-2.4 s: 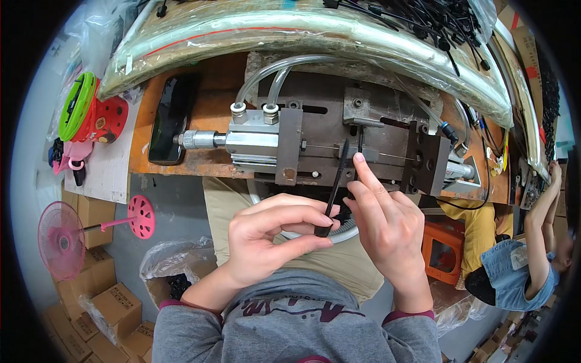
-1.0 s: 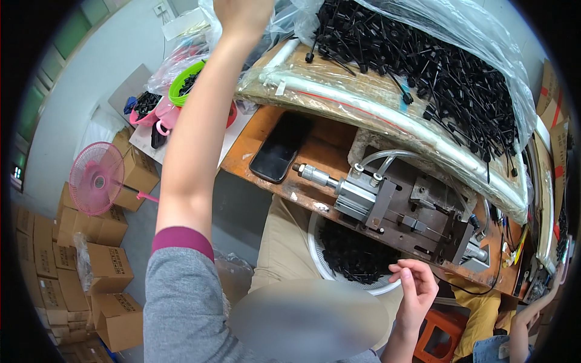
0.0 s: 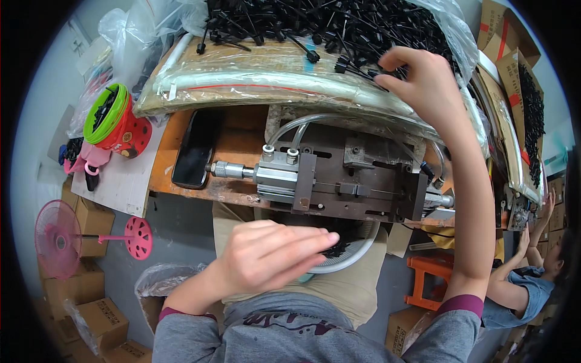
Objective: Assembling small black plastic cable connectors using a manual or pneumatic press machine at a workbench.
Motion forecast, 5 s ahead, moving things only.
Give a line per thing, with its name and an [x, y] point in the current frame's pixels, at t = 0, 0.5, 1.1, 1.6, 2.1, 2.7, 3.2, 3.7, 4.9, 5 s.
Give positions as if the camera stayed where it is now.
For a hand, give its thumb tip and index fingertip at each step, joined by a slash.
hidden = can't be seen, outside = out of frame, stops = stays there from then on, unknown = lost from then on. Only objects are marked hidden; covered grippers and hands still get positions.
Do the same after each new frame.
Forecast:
bunch of black plastic stems: [374, 73] [380, 76] [381, 261] [423, 252] [426, 259] [396, 269] [404, 265] [426, 248] [357, 184] [357, 183]
black plastic stem with cap: hidden hidden [365, 213] [357, 187] [356, 183] [315, 235] [341, 280] [366, 255] [317, 221] [322, 223]
black plastic stem with cap: hidden hidden hidden hidden hidden hidden [356, 200] [357, 182] hidden hidden
left hand: [318, 257]/[331, 238] [317, 256]/[328, 239] [351, 244]/[352, 220] [347, 234]/[354, 217] [346, 231]/[349, 217] [347, 259]/[346, 213] [343, 250]/[355, 230] [337, 231]/[347, 216] [323, 237]/[340, 234] [322, 236]/[342, 242]
right hand: [387, 78]/[390, 64] [393, 87]/[380, 61] [359, 232]/[357, 209] [399, 228]/[414, 223] [404, 236]/[412, 228] [380, 240]/[386, 222] [386, 229]/[392, 211] [398, 278]/[430, 237] [355, 229]/[354, 216] [353, 227]/[353, 216]

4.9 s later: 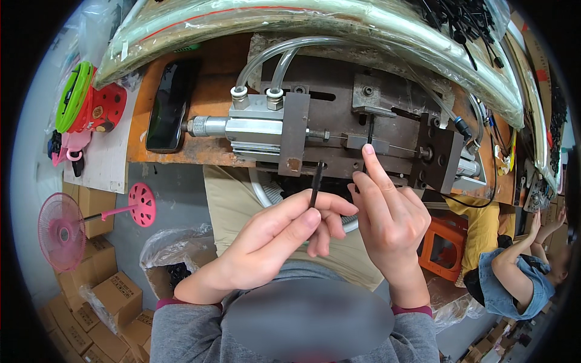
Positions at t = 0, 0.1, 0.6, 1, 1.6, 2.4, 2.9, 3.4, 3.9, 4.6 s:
black plastic stem with cap: [316, 189] [322, 191] [350, 219] [367, 239] [381, 227] [380, 230] [389, 203] [369, 137] [371, 130] hidden
black plastic stem with cap: hidden hidden hidden hidden hidden hidden hidden hidden [476, 100] [370, 142]
left hand: [322, 215]/[347, 205] [322, 211]/[349, 214] [337, 250]/[342, 207] [336, 285]/[348, 268] [340, 279]/[351, 265] [339, 282]/[351, 267] [342, 267]/[357, 248] [358, 198]/[359, 182] [355, 194]/[358, 179] [360, 212]/[364, 192]
right hand: [367, 195]/[367, 179] [365, 193]/[365, 179] [389, 188]/[369, 183] [422, 189]/[386, 195] [419, 194]/[380, 203] [407, 211]/[372, 213] [379, 212]/[367, 211] [466, 61]/[472, 48] [514, 86]/[499, 81] [452, 18]/[457, 10]

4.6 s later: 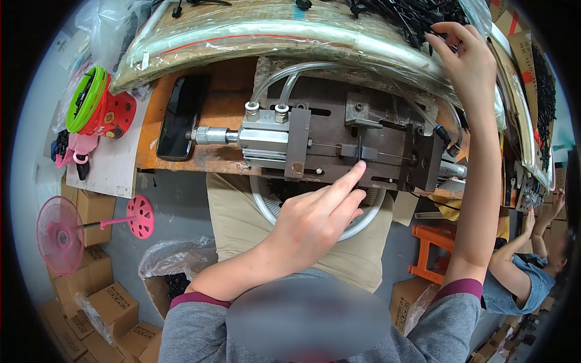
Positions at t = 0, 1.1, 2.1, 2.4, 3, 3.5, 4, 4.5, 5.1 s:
black plastic stem with cap: [438, 36] [381, 207] [380, 219] [379, 219] [376, 218] [353, 151] [360, 142] [361, 140] hidden
bunch of black plastic stems: hidden hidden hidden hidden hidden hidden [397, 7] [404, 10] [441, 40]
left hand: [354, 213]/[357, 194] [349, 253]/[368, 234] [341, 269]/[353, 253] [341, 270]/[352, 253] [340, 269]/[352, 252] [345, 213]/[347, 195] [351, 199]/[355, 186] [351, 200]/[354, 186] [358, 226]/[366, 173]
right hand: [432, 36]/[437, 27] [399, 177]/[383, 178] [411, 184]/[389, 186] [407, 192]/[386, 193] [389, 204]/[377, 200] [420, 152]/[420, 143] [405, 14]/outside [399, 19]/outside [441, 43]/[437, 26]

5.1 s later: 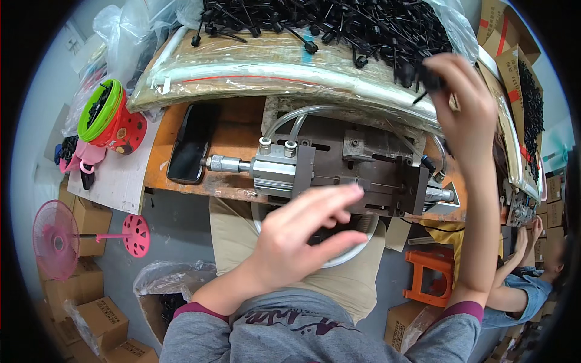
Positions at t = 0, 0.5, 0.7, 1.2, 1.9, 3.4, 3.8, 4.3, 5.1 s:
bunch of black plastic stems: [430, 82] [411, 209] [418, 217] [424, 216] [424, 219] [416, 240] [422, 235] [388, 239] [398, 241]
black plastic stem with cap: hidden [358, 195] [358, 182] [358, 177] hidden hidden hidden hidden hidden
black plastic stem with cap: hidden hidden hidden hidden hidden [358, 188] [358, 177] [353, 203] hidden
black plastic stem with cap: hidden hidden hidden hidden hidden hidden hidden [374, 204] [358, 178]
left hand: [356, 247]/[363, 201] [351, 246]/[357, 223] [351, 232]/[351, 218] [348, 226]/[352, 212] [354, 280]/[369, 260] [348, 239]/[358, 219] [348, 227]/[353, 210] [367, 241]/[380, 223] [341, 226]/[350, 210]
right hand: [430, 84]/[428, 69] [403, 196]/[406, 175] [405, 201]/[411, 184] [413, 216]/[425, 209] [423, 219]/[420, 207] [406, 221]/[411, 210] [408, 229]/[419, 222] [368, 230]/[375, 218] [371, 255]/[400, 233]

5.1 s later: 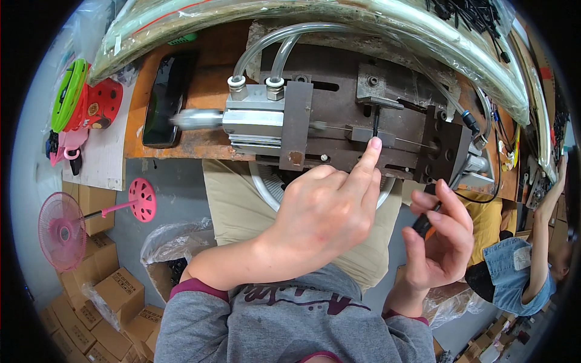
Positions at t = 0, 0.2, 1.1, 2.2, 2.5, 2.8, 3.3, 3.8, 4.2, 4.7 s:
bunch of black plastic stems: [425, 221] [415, 184] [375, 127] hidden hidden hidden hidden hidden hidden hidden
bunch of black plastic stems: hidden hidden hidden hidden hidden outside hidden [450, 173] [443, 187] [454, 210]
black plastic stem with cap: hidden hidden hidden hidden hidden hidden hidden hidden [382, 219] [375, 129]
left hand: [352, 192]/[364, 172] [356, 191]/[366, 172] [325, 240]/[329, 230] [295, 225]/[302, 219] [310, 232]/[318, 224] [318, 240]/[325, 227] [352, 250]/[364, 219] [351, 198]/[377, 138] [358, 262]/[370, 232] [361, 192]/[369, 173]
right hand: [389, 235]/[429, 212] [387, 216]/[405, 202] [369, 193]/[373, 182] outside outside outside unknown

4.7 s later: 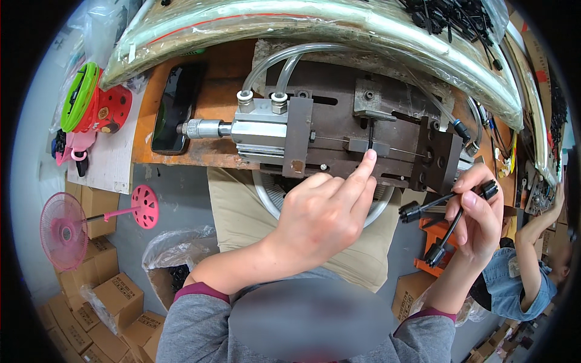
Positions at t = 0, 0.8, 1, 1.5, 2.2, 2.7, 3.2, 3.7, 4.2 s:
bunch of black plastic stems: [447, 213] [435, 226] [441, 213] [439, 208] [454, 185] [465, 201] [391, 186] [370, 138] [366, 174]
black plastic stem with cap: [370, 140] [367, 162] [367, 162] hidden hidden hidden hidden hidden hidden
black plastic stem with cap: hidden [406, 222] [393, 208] [370, 140] hidden hidden hidden hidden hidden
black plastic stem with cap: hidden hidden hidden hidden [389, 176] [370, 140] [368, 160] hidden hidden
left hand: [358, 199]/[365, 181] [371, 250]/[401, 215] [357, 248]/[381, 227] [356, 196]/[364, 180] [350, 230]/[367, 212] [354, 197]/[360, 181] [346, 216]/[355, 200] [312, 243]/[318, 227] [307, 235]/[306, 233]
right hand: [466, 192]/[455, 185] [440, 207]/[427, 194] [450, 186]/[437, 149] [457, 186]/[453, 188] [470, 172]/[445, 155] [488, 232]/[468, 176] [379, 221]/[387, 209] [365, 199]/[369, 189] [361, 211]/[366, 202]

